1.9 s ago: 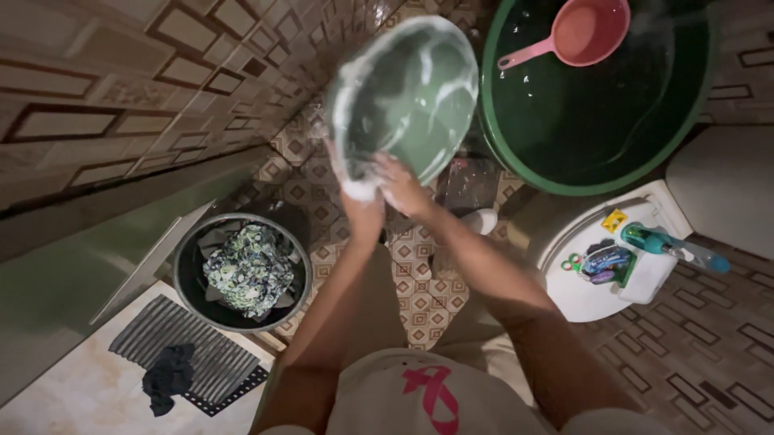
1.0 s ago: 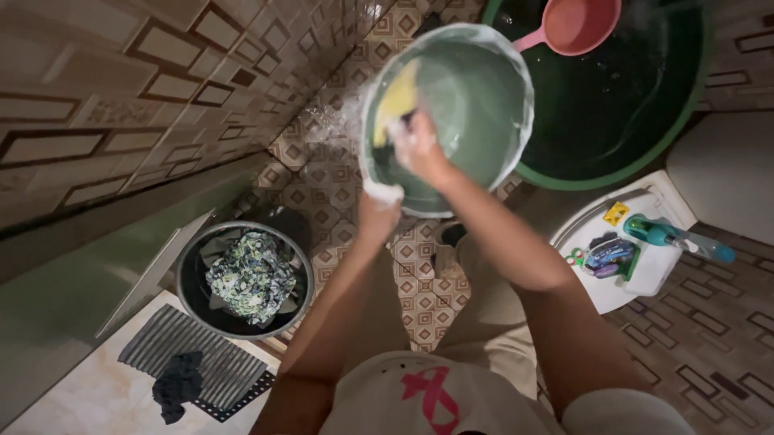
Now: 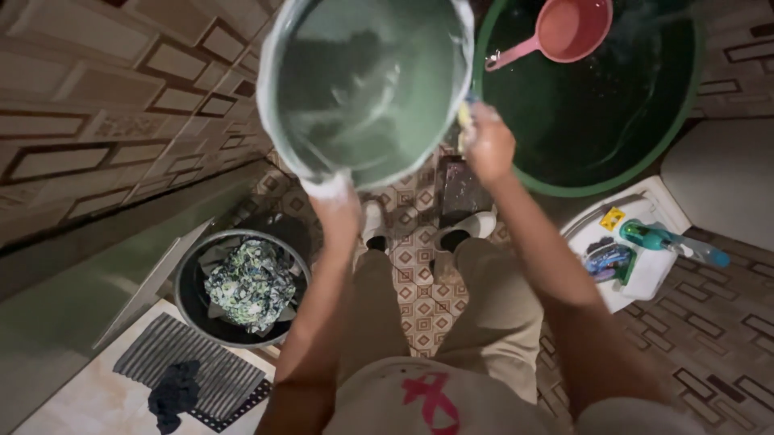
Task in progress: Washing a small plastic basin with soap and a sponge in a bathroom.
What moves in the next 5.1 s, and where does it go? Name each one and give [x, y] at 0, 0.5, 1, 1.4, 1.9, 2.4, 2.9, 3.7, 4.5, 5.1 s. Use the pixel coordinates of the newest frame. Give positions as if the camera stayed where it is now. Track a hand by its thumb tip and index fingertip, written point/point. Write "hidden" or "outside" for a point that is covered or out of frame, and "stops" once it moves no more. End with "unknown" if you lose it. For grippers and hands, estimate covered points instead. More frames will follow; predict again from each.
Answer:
small pale green plastic basin: [365, 82] [400, 82] [421, 95] [454, 117] [436, 117] [455, 133] [469, 133] [557, 245] [545, 216] [529, 217]
yellow and blue sponge: [466, 118] [423, 33] [356, 140] [402, 117] [377, 150] [417, 121] [395, 157] [644, 237] [668, 256] [672, 279]
left hand: [344, 173]/[319, 156] [352, 161]/[307, 108] [380, 184]/[366, 170] [400, 190]/[380, 161] [391, 196]/[373, 169] [399, 190]/[387, 162] [414, 187]/[396, 158] [529, 226]/[505, 230] [518, 205]/[509, 204] [485, 230]/[477, 227]
right hand: [472, 118]/[478, 103] [426, 69]/[425, 59] [390, 127]/[369, 129] [417, 131]/[406, 111] [400, 162]/[392, 154] [423, 145]/[422, 140] [425, 194]/[412, 175] [629, 256]/[640, 234] [649, 267]/[665, 256] [644, 203]/[654, 194]

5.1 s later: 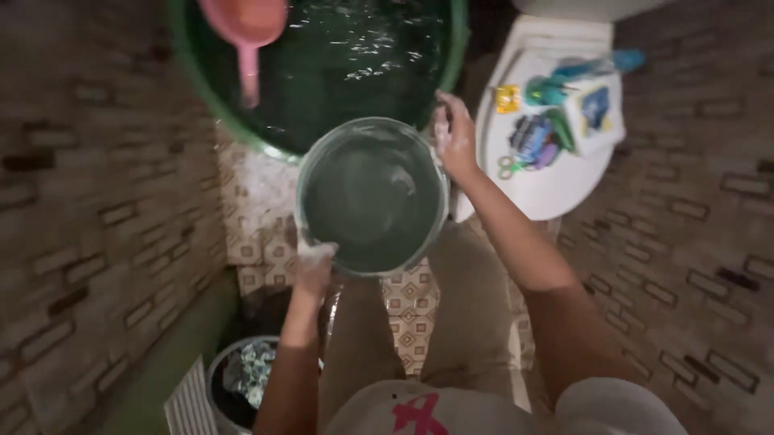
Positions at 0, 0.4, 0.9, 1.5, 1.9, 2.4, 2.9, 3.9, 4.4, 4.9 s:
small pale green plastic basin: [371, 196] [234, 216] [242, 213] [251, 206] [257, 206] [267, 215] [266, 229] [229, 224] [221, 217] [213, 209]
pink plastic water dipper: [244, 14] [244, 14] [244, 14] [244, 14] [253, 73] [228, 117] [128, 136] [88, 241] [76, 245] [253, 43]
left hand: [333, 244]/[331, 245] [247, 272]/[231, 264] [263, 260]/[263, 255] [272, 250]/[276, 244] [274, 241]/[279, 239] [276, 246]/[281, 250] [275, 255]/[281, 259] [234, 199]/[220, 194] [227, 205]/[215, 201] [216, 208]/[204, 210]
right hand: [436, 110]/[437, 93] [327, 103]/[321, 98] [296, 67]/[289, 64] [309, 38]/[311, 41] [320, 90]/[313, 71] [307, 118]/[307, 105] [201, 132]/[202, 130] [203, 220]/[203, 205] [205, 209]/[191, 208] [323, 79]/[329, 79]

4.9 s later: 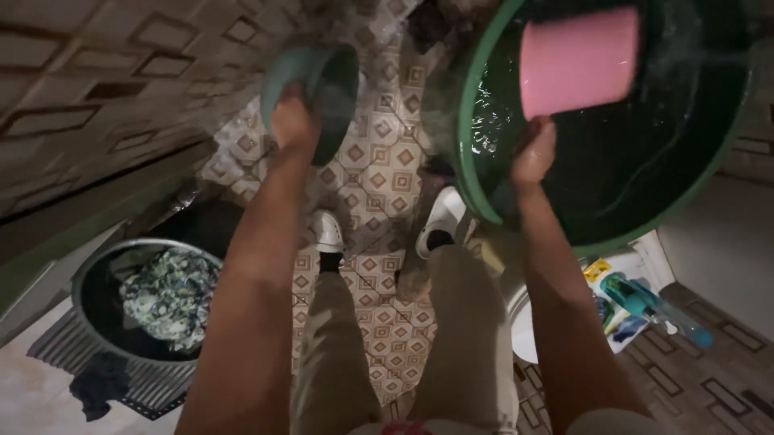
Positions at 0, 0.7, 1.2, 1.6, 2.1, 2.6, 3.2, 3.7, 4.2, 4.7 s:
small pale green plastic basin: [312, 99] [334, 112] [360, 111] [350, 105] [327, 81] [333, 87] [331, 98] [349, 120] [353, 90] [338, 92]
pink plastic water dipper: [578, 63] [491, 110] [540, 108] [511, 85] [429, 58] [442, 59] [541, 123] [530, 99] [494, 64] [444, 54]
left hand: [315, 101]/[303, 91] [334, 116]/[324, 104] [362, 110]/[339, 101] [368, 96]/[361, 96] [352, 99]/[338, 88] [348, 89]/[329, 79] [312, 116]/[276, 94] [352, 128]/[337, 120] [390, 81]/[392, 79] [381, 72]/[367, 63]
right hand: [535, 121]/[532, 123] [483, 162]/[482, 155] [500, 154]/[502, 148] [478, 142]/[481, 144] [398, 125]/[404, 121] [423, 131]/[428, 129] [519, 164]/[522, 162] [503, 145]/[502, 147] [464, 131]/[476, 116] [422, 131]/[436, 115]

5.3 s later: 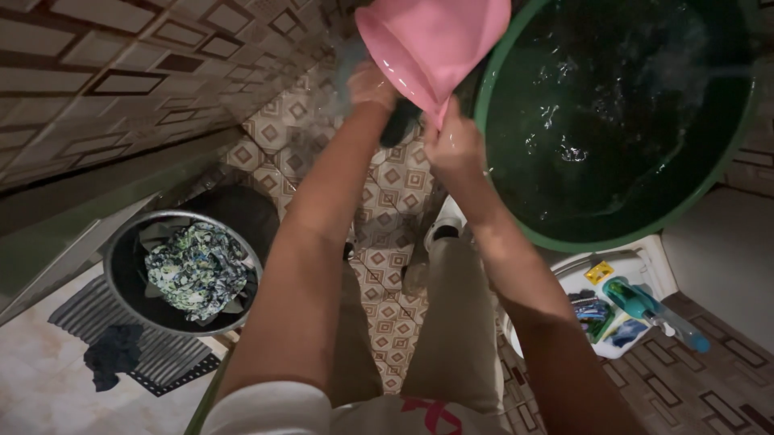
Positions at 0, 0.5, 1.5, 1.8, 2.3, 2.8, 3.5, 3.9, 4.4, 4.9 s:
small pale green plastic basin: [373, 91] [398, 74] [373, 102] [384, 122] [372, 132] [362, 93] [386, 79] [374, 88] [379, 73] [401, 53]
pink plastic water dipper: [433, 46] [556, 40] [518, 122] [528, 110] [539, 97] [486, 72] [479, 58] [567, 116] [519, 104] [523, 105]
left hand: [397, 67]/[383, 63] [360, 83]/[337, 71] [373, 142]/[391, 152] [390, 145]/[390, 147] [384, 135]/[358, 114] [376, 99]/[374, 97] [391, 79]/[376, 74] [390, 101]/[382, 89] [390, 150]/[395, 141] [410, 119]/[409, 122]
right hand: [426, 115]/[441, 98] [504, 112]/[537, 88] [481, 165]/[486, 160] [497, 148]/[499, 151] [505, 154]/[507, 160] [453, 129]/[450, 136] [451, 119]/[463, 116] [523, 153]/[534, 145] [500, 147]/[500, 154] [490, 160]/[482, 168]

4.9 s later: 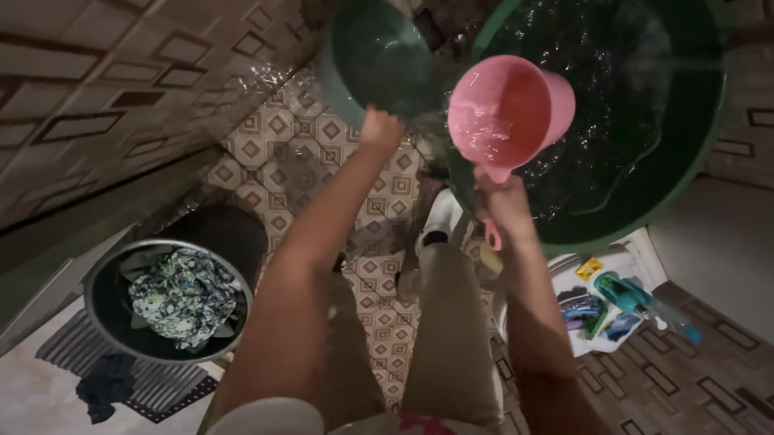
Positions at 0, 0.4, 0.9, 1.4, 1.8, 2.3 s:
small pale green plastic basin: [381, 63] [347, 90] [348, 116] [343, 113] [319, 107] [357, 60]
pink plastic water dipper: [508, 112] [462, 96] [461, 85] [542, 115] [500, 119] [517, 86]
left hand: [395, 129]/[394, 132] [362, 128]/[359, 125] [353, 126]/[352, 123] [327, 100]/[327, 112] [361, 132]/[353, 131] [382, 128]/[384, 131]
right hand: [479, 171]/[472, 178] [427, 159]/[424, 165] [437, 155]/[442, 154] [494, 159]/[500, 158] [477, 158]/[477, 167] [482, 149]/[482, 167]

